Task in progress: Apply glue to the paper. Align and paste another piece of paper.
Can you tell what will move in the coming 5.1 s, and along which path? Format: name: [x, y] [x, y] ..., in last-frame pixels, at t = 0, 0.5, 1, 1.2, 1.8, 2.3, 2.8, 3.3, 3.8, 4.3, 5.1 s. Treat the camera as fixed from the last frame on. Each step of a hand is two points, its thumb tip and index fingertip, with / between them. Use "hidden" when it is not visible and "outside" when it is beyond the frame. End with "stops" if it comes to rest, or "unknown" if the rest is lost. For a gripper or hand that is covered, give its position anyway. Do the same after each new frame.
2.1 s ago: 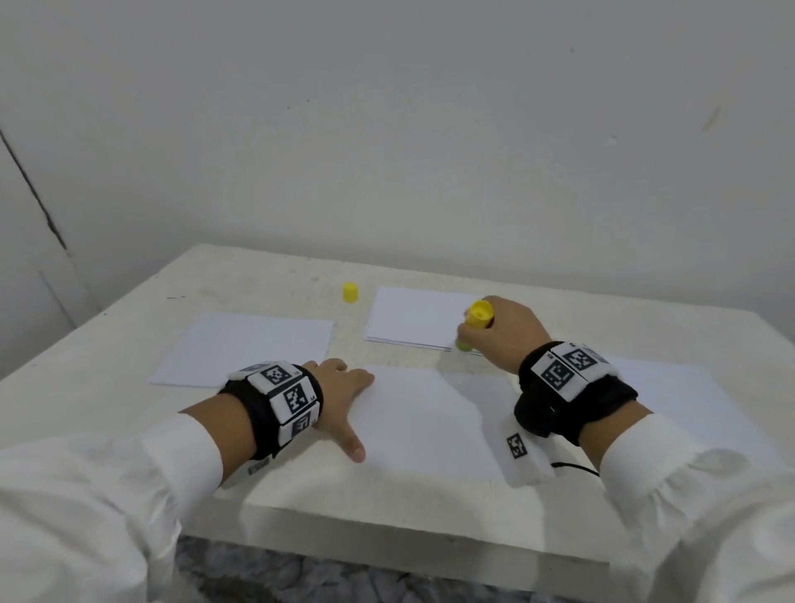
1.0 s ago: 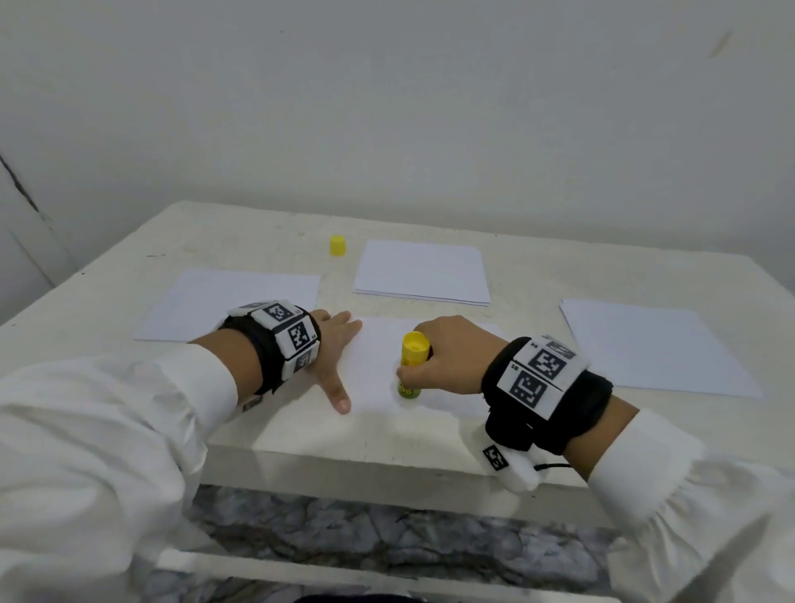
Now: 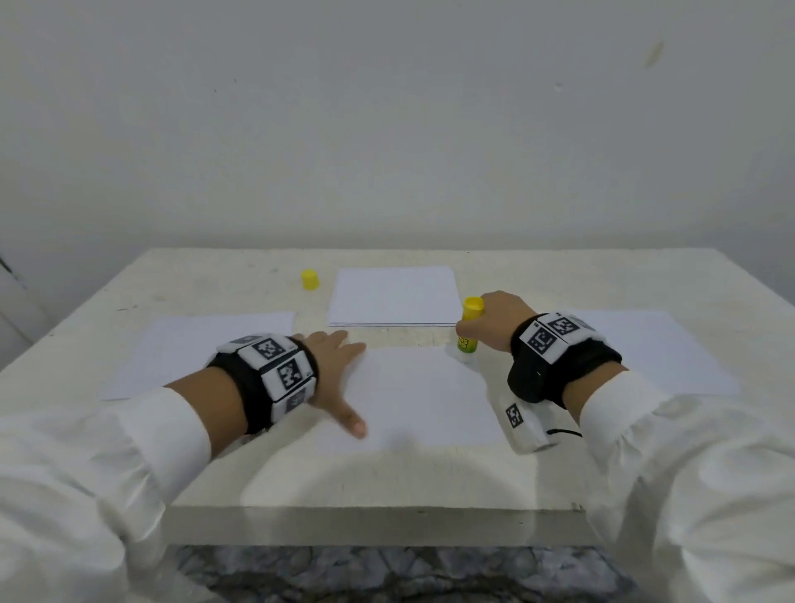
yellow glue stick: [471, 324] [474, 332] [497, 393] [510, 368] [511, 328] stops
white paper sheet: [199, 347] [199, 347] [199, 347] [199, 347] [199, 347] [199, 347] [220, 354] [212, 353] [280, 306] [399, 375] [399, 389]
left hand: [364, 432]/[362, 341] [457, 424]/[436, 364] [457, 421]/[451, 354] [457, 423]/[446, 354] [438, 409]/[434, 375] [367, 355]/[367, 360] [160, 378]/[157, 347] [159, 377]/[162, 350] [210, 341]/[213, 334] [323, 413]/[328, 399] [328, 427]/[332, 412]
right hand: [459, 327]/[480, 326] [460, 337]/[485, 335] [481, 398]/[510, 396] [502, 373]/[506, 369] [503, 345]/[511, 322] [456, 380]/[474, 393] [238, 371]/[287, 339] [229, 387]/[268, 346] [327, 336]/[332, 334] [466, 405]/[489, 393] [473, 417]/[475, 407]

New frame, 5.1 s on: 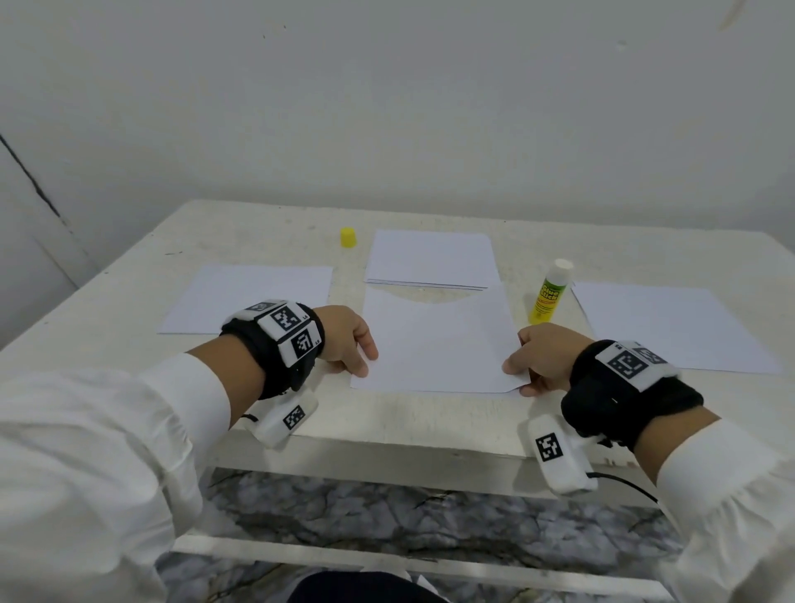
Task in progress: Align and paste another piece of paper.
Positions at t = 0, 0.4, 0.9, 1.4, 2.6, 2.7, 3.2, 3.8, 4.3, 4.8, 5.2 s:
white paper sheet: [437, 343] [441, 344] [442, 343] [443, 344] [439, 347] [439, 347] [439, 347] [417, 349] [428, 348] [438, 346] [438, 346]
left hand: [368, 373]/[373, 359] [365, 373]/[373, 360] [366, 374]/[373, 361] [365, 374]/[372, 361] [364, 373]/[372, 361] [366, 372]/[373, 360] [365, 371]/[371, 358] [370, 383]/[378, 335] [369, 387]/[371, 333] [466, 395]/[462, 312] [370, 384]/[375, 300]
right hand: [508, 375]/[510, 366] [520, 365]/[527, 368] [519, 371]/[528, 372] [521, 374]/[532, 373] [520, 375]/[507, 336] [520, 374]/[507, 335] [520, 376]/[505, 337] [414, 382]/[440, 352] [475, 387]/[480, 313] [482, 391]/[484, 317] [486, 394]/[469, 318]

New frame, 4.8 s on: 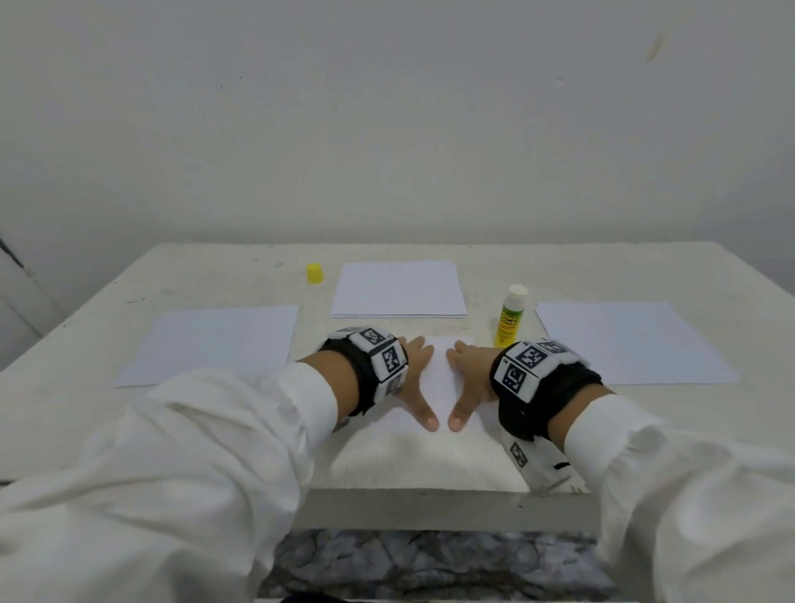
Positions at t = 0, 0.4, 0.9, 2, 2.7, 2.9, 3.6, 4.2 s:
white paper sheet: [429, 385] [429, 385] [429, 385] [401, 380] [378, 284] [388, 277] [397, 288] [397, 288]
left hand: [434, 428]/[429, 341] [336, 424]/[340, 336] [325, 431]/[344, 337] [355, 377]/[337, 319] [318, 297]/[327, 281] [343, 290]/[342, 269] [379, 305]/[361, 309] [583, 391]/[564, 377]
right hand: [448, 423]/[450, 346] [452, 427]/[435, 348] [325, 431]/[308, 383] [474, 418]/[448, 344] [425, 301]/[434, 306] [431, 284]/[439, 291] [417, 313]/[430, 319] [622, 365]/[637, 365]

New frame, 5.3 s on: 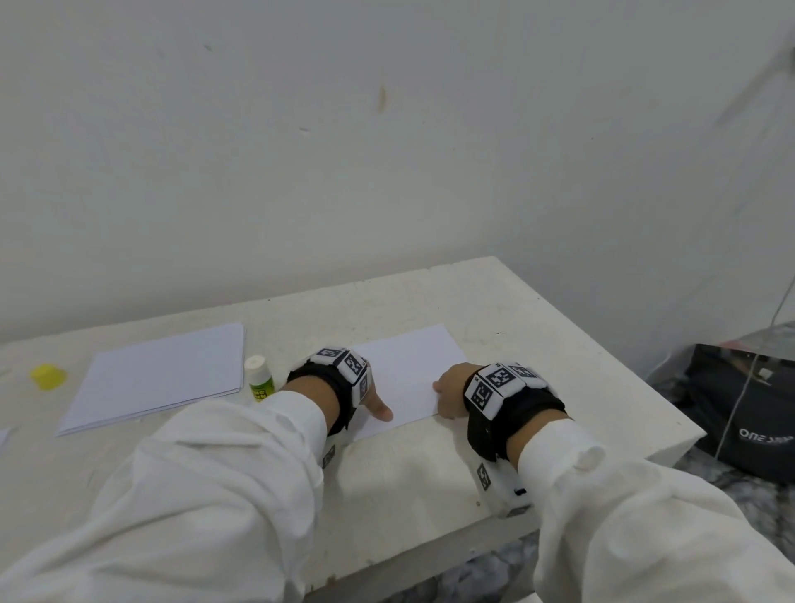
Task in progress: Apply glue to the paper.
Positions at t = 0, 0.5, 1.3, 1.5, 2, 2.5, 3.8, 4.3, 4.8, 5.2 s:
yellow glue stick: [260, 379] [260, 379] [260, 379] [256, 393] [131, 388] outside outside outside [159, 514] [183, 422]
white paper sheet: [404, 375] [406, 353] [242, 507] [207, 490] [220, 486] stops
left hand: [400, 416]/[350, 374] [408, 354]/[381, 321] [82, 567]/[116, 511] [32, 567]/[73, 505] [4, 600]/[48, 510] outside/[47, 521] outside/[36, 490] outside/[39, 489] outside/[42, 494] outside/[37, 495]
right hand: [442, 406]/[442, 390] [446, 405]/[447, 381] [269, 416]/[304, 371] [251, 406]/[275, 395] [130, 399]/[171, 371] outside/[22, 455] outside outside [151, 526]/[189, 508] [182, 423]/[204, 421]

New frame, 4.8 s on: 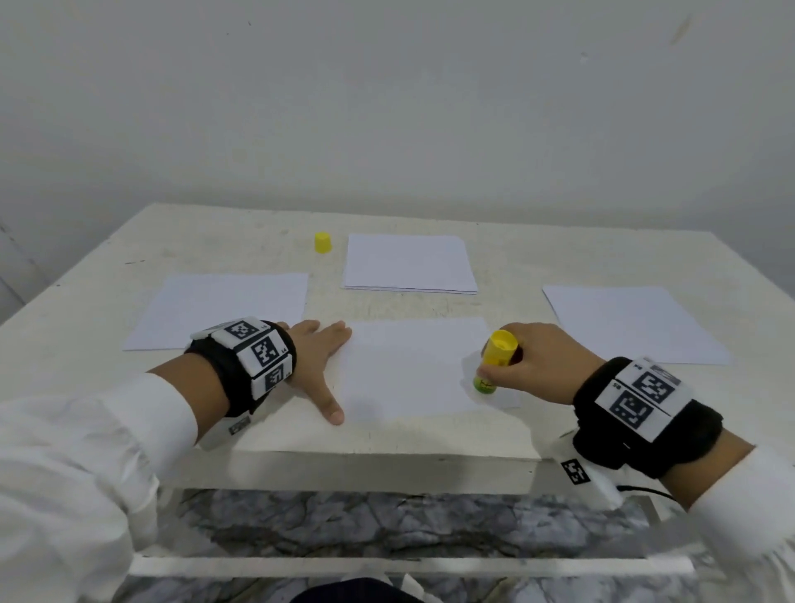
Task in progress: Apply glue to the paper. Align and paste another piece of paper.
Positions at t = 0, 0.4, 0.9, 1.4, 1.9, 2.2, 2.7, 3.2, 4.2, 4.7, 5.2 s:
yellow glue stick: [494, 361] [491, 300] [490, 303] [506, 344] [535, 308] [541, 284] [528, 303] stops
white paper sheet: [221, 307] [221, 307] [221, 307] [221, 307] [221, 307] [221, 307] [221, 307] [221, 307] [233, 309] [250, 273] [415, 332]
left hand: [342, 421]/[347, 327] [339, 418]/[344, 326] [476, 384]/[457, 333] [469, 392]/[454, 328] [468, 390]/[455, 329] [467, 388]/[458, 321] [457, 369]/[455, 336] [289, 316]/[260, 323] [159, 329]/[177, 316] [185, 293]/[178, 275] [344, 358]/[352, 349]
right hand: [477, 368]/[494, 366] [475, 302]/[501, 304] [474, 305]/[501, 306] [488, 348]/[509, 348] [541, 325]/[544, 310] [533, 301]/[532, 283] [522, 321]/[529, 302] [365, 327]/[387, 326] [259, 334]/[297, 303] [307, 290]/[319, 291] [475, 367]/[487, 358]

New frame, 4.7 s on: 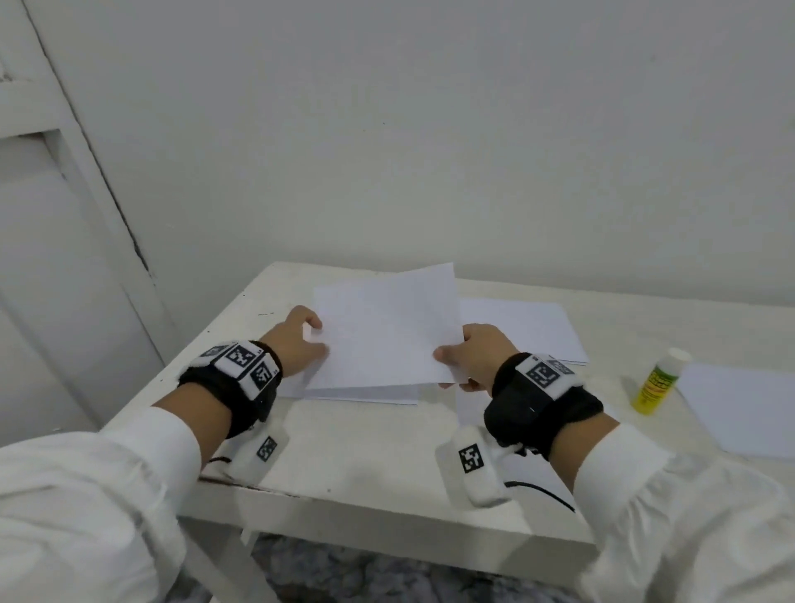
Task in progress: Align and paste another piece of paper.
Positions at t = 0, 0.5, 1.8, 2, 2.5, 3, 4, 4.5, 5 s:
white paper sheet: [383, 333] [544, 404] [544, 426] stops
left hand: [325, 348]/[319, 331] [468, 423]/[474, 414] [472, 451]/[476, 436] [472, 452]/[475, 438] [473, 454]/[475, 439] [473, 453]/[477, 439] stops
right hand: [436, 354]/[443, 354] [607, 447]/[618, 438] [612, 464]/[619, 453] [612, 466]/[615, 451] [627, 472]/[652, 454] [629, 477]/[621, 454] [623, 470]/[632, 465] [625, 475]/[629, 461] [624, 476]/[627, 459]

